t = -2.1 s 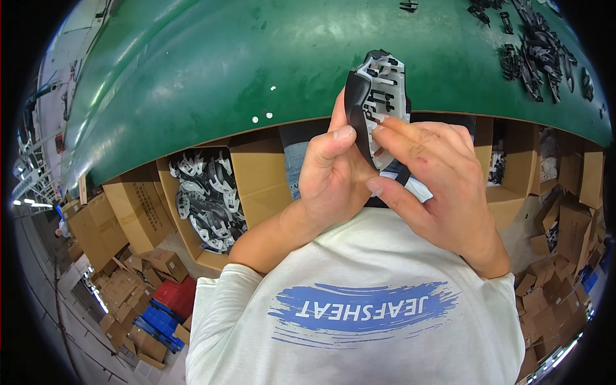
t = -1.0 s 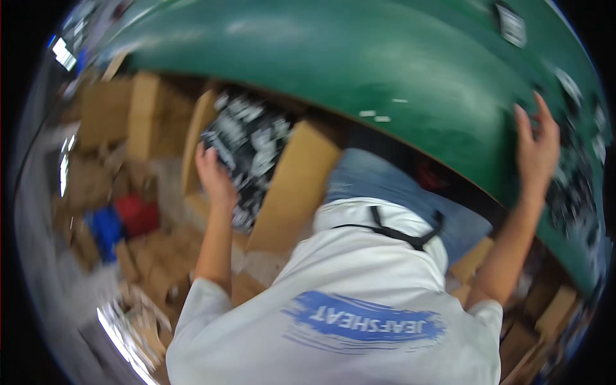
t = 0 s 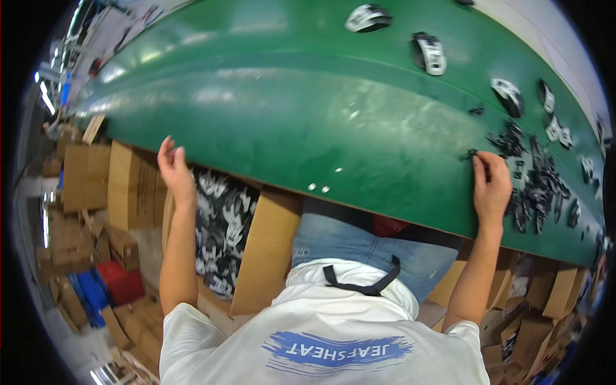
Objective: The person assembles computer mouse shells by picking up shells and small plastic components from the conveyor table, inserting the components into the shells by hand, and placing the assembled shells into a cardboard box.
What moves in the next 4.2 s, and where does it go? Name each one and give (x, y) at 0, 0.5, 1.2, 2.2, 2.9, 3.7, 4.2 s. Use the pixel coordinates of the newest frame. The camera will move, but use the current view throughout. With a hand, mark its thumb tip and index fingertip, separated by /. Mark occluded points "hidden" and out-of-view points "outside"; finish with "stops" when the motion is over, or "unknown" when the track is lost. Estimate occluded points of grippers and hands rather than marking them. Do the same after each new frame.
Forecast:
black and white mouse shell: (368, 18) (368, 7) (404, 206) (412, 231) (414, 234) (413, 237) (414, 240)
small black plastic component: (470, 154) (471, 155) (420, 205) (417, 238) stops
left hand: (181, 147)/(172, 136) (372, 14)/outside (371, 194)/(408, 179) (384, 204)/(426, 215) (392, 211)/(427, 219) (396, 225)/(419, 213) (400, 237)/(418, 214)
right hand: (479, 160)/(483, 153) (478, 167)/(482, 159) (423, 228)/(437, 223) (434, 239)/(439, 233) (433, 240)/(437, 236) (422, 239)/(430, 238) (422, 243)/(430, 244)

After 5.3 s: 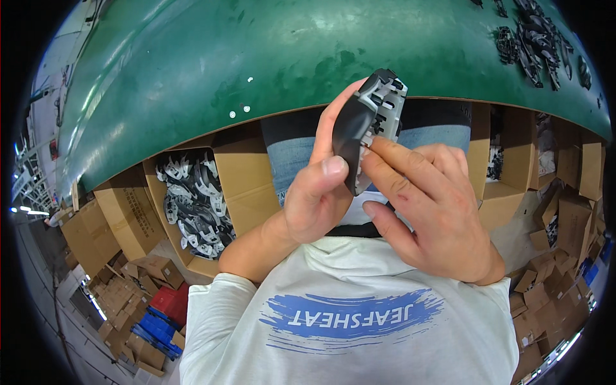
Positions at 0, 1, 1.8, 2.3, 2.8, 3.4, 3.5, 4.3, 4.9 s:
black and white mouse shell: (369, 128) (336, 131) (341, 136) (349, 138) (415, 149) (331, 117) (327, 117) (322, 127) (306, 124)
small black plastic component: (373, 128) (339, 127) (339, 133) (350, 136) (339, 128) (327, 118) (324, 117) (322, 127) (301, 126)
left hand: (340, 161)/(362, 85) (306, 178)/(321, 91) (303, 172)/(339, 88) (334, 181)/(336, 83) (410, 213)/(394, 84) (297, 151)/(334, 74) (294, 160)/(330, 74) (303, 170)/(322, 97) (270, 159)/(298, 81)
right hand: (379, 207)/(370, 164) (372, 207)/(350, 172) (375, 139)/(374, 135) (370, 138)/(374, 135) (415, 151)/(415, 135) (378, 133)/(375, 110) (364, 168)/(355, 137) (345, 192)/(334, 159) (331, 185)/(321, 151)

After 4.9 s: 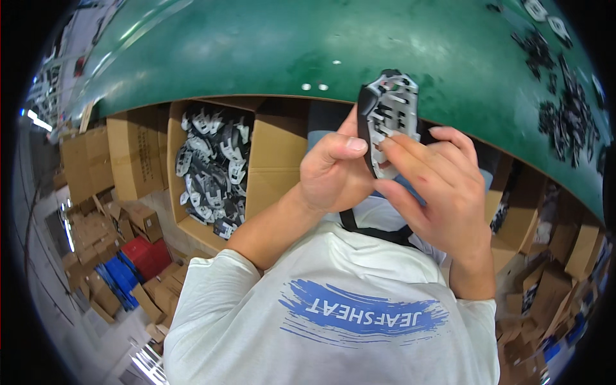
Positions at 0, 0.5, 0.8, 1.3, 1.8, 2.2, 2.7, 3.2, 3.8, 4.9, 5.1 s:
black and white mouse shell: (388, 122) (205, 176) hidden hidden hidden hidden hidden hidden hidden hidden hidden
black and white mouse shell: hidden outside outside outside outside (326, 22) (330, 35) (335, 49) (358, 77) (426, 129) (422, 133)
small black plastic component: (494, 8) (494, 8) (494, 8) (494, 8) (494, 8) (494, 8) (494, 8) outside (407, 79) (418, 130) (414, 134)
left hand: (350, 140)/(386, 84) (210, 182)/(202, 165) (230, 224)/(206, 213) (182, 69)/(179, 57) outside (288, 24)/(320, 1) (291, 39)/(322, 13) (286, 40)/(329, 21) (296, 61)/(353, 37) (392, 97)/(440, 97) (400, 105)/(440, 103)
right hand: (389, 183)/(393, 150) (461, 104)/(456, 88) (458, 90)/(453, 78) (449, 91)/(449, 84) (518, 44)/(519, 45) (487, 13)/(487, 9) outside outside (424, 79)/(420, 62) (442, 132)/(456, 135) (441, 135)/(456, 142)

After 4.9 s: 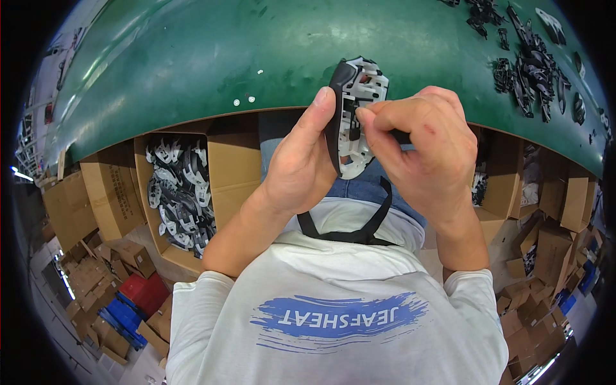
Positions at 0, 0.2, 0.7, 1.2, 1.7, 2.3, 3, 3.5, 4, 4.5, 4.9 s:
black and white mouse shell: (356, 117) (352, 123) (363, 129) (359, 122) (354, 130) (350, 122) (322, 106) (329, 122) (317, 114) (244, 113) (145, 180)
small black plastic component: (354, 120) (352, 125) (357, 126) (350, 117) (355, 126) (340, 117) (319, 106) (331, 121) hidden hidden hidden
left hand: (307, 94)/(363, 80) (316, 100)/(366, 87) (326, 108)/(373, 94) (300, 102)/(362, 80) (326, 126)/(354, 86) (331, 124)/(347, 84) (252, 99)/(327, 69) (291, 123)/(326, 88) (283, 118)/(315, 85) (214, 113)/(242, 80) (154, 172)/(145, 173)
right hand: (370, 117)/(380, 116) (369, 120)/(383, 123) (375, 126)/(390, 132) (378, 161)/(385, 147) (355, 206)/(352, 160) (350, 181)/(346, 155) (342, 191)/(340, 136) (337, 204)/(334, 154) (328, 178)/(324, 145) (401, 93)/(397, 75) (436, 76)/(434, 65)

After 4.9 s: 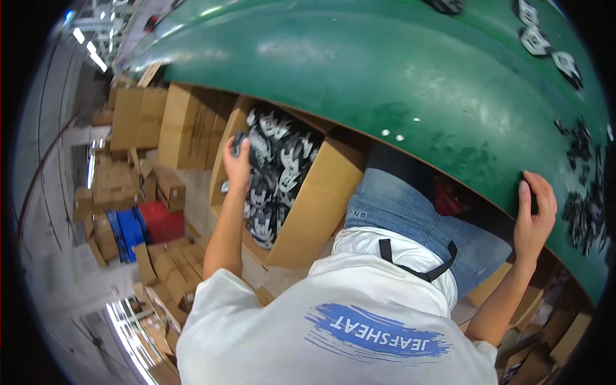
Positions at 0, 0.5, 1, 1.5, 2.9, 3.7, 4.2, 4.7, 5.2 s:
black and white mouse shell: (444, 5) (444, 5) outside (476, 68) (477, 73) (483, 192) (470, 199) (469, 195) (460, 192)
small black plastic component: (561, 127) (561, 127) (548, 134) (539, 137) (523, 163) (504, 202) (486, 204) (488, 202) (473, 191)
left hand: (247, 141)/(235, 137) (271, 34)/(260, 24) outside (448, 63)/(450, 35) (437, 57)/(431, 28) (467, 151)/(507, 145) (466, 151)/(497, 160) (475, 167)/(502, 153) (463, 172)/(484, 153)
right hand: (523, 182)/(524, 172) (554, 131)/(560, 130) (546, 130)/(549, 122) (531, 138)/(535, 126) (511, 159)/(516, 143) (491, 195)/(504, 197) (478, 203)/(485, 201) (443, 252)/(466, 217) (438, 241)/(448, 220)

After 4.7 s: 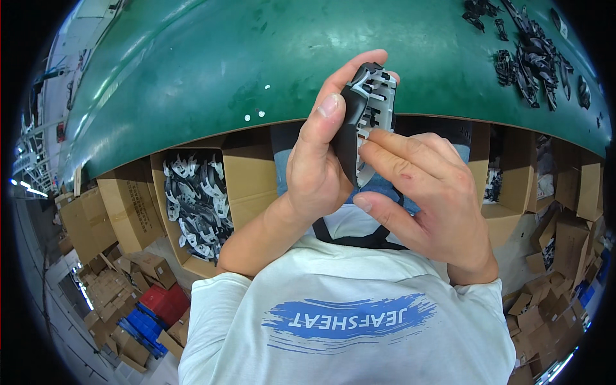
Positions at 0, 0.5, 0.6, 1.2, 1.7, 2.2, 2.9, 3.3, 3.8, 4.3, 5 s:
black and white mouse shell: (366, 123) (355, 127) (356, 123) (307, 120) hidden hidden hidden hidden hidden hidden hidden
black and white mouse shell: outside outside outside outside outside outside outside (361, 55) (379, 93) (394, 125) (399, 142)
small black plastic component: (367, 119) (341, 118) (336, 118) (305, 118) hidden hidden hidden hidden hidden hidden hidden
small black plastic component: (473, 22) (473, 22) (473, 22) (473, 22) (473, 22) (460, 30) (433, 31) (392, 51) (395, 100) (398, 126) (401, 139)
left hand: (325, 90)/(374, 55) (327, 104)/(357, 69) (330, 102)/(359, 70) (243, 74)/(316, 46) (152, 187)/(152, 178) (145, 153)/(134, 150) outside (301, 49)/(366, 51) (312, 67)/(388, 73) (352, 104)/(406, 108) (336, 123)/(400, 114)
right hand: (364, 202)/(366, 150) (357, 191)/(356, 163) (354, 190)/(354, 164) (362, 157)/(351, 134) (465, 44)/(470, 35) (467, 30)/(464, 18) (443, 42)/(443, 35) (407, 62)/(410, 47) (426, 104)/(422, 89) (426, 124)/(419, 113) (427, 148)/(425, 138)

